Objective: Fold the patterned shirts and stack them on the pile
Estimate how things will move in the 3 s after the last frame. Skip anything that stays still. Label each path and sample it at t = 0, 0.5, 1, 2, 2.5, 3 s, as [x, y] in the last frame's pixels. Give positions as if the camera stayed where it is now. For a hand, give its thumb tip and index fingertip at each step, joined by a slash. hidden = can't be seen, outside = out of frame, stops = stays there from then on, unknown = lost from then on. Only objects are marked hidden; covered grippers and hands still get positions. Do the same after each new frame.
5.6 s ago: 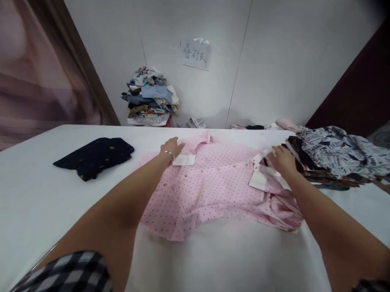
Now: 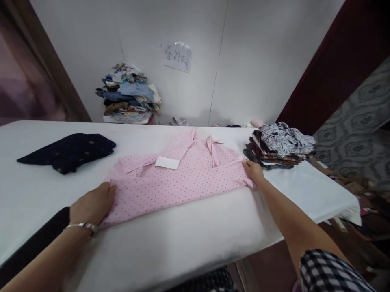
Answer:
pink polka-dot shirt: [183, 177] [183, 178] [184, 178] [199, 173] [195, 170] [181, 175]
left hand: [115, 185]/[110, 194] [117, 187]/[112, 195] [123, 177]/[119, 181] unknown
right hand: [244, 162]/[244, 167] [251, 163]/[251, 163] [249, 173]/[245, 167] [235, 178]/[230, 175] [235, 177]/[231, 174] [239, 177]/[237, 166]

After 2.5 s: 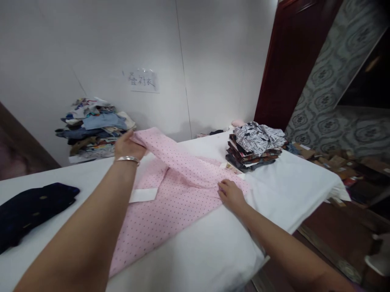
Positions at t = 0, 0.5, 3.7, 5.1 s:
pink polka-dot shirt: [177, 195] [162, 205] [157, 218] [152, 221]
right hand: [220, 191]/[217, 187] [225, 188]/[221, 177] [224, 190]/[219, 183] [188, 185]/[196, 189]

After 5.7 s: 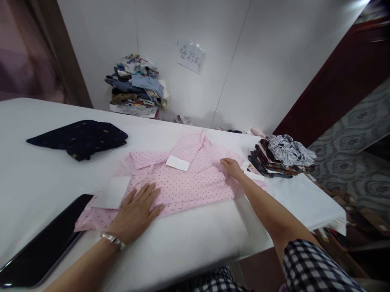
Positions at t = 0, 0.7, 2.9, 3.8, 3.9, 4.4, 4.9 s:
pink polka-dot shirt: [186, 181] [187, 182] [197, 184] [190, 179] [187, 181] [191, 188] [189, 187]
left hand: [162, 205]/[160, 190] [159, 206]/[157, 190] [174, 170]/[173, 163] [138, 143]/[145, 144] [139, 157]/[146, 157] [138, 184]/[147, 185] [148, 186]/[148, 189]
right hand: [221, 162]/[220, 165] [216, 181]/[214, 171] [235, 141]/[235, 137] [294, 122]/[290, 114] [302, 135]/[296, 127] [316, 188]/[314, 179] [298, 196]/[291, 192]

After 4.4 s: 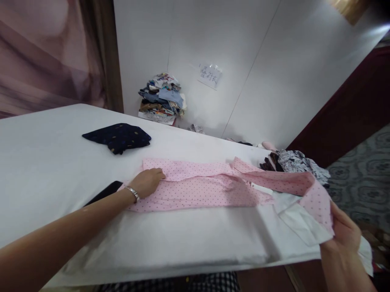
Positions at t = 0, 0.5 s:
left hand: [157, 178]/[163, 180] [165, 180]/[164, 184]
right hand: [322, 202]/[321, 193] [303, 208]/[297, 203]

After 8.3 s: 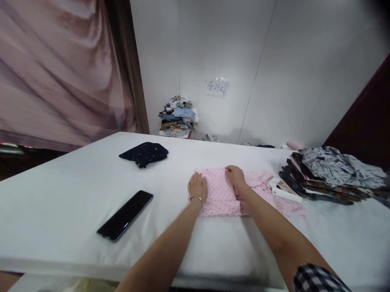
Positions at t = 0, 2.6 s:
left hand: [204, 177]/[202, 174] [221, 172]/[216, 171]

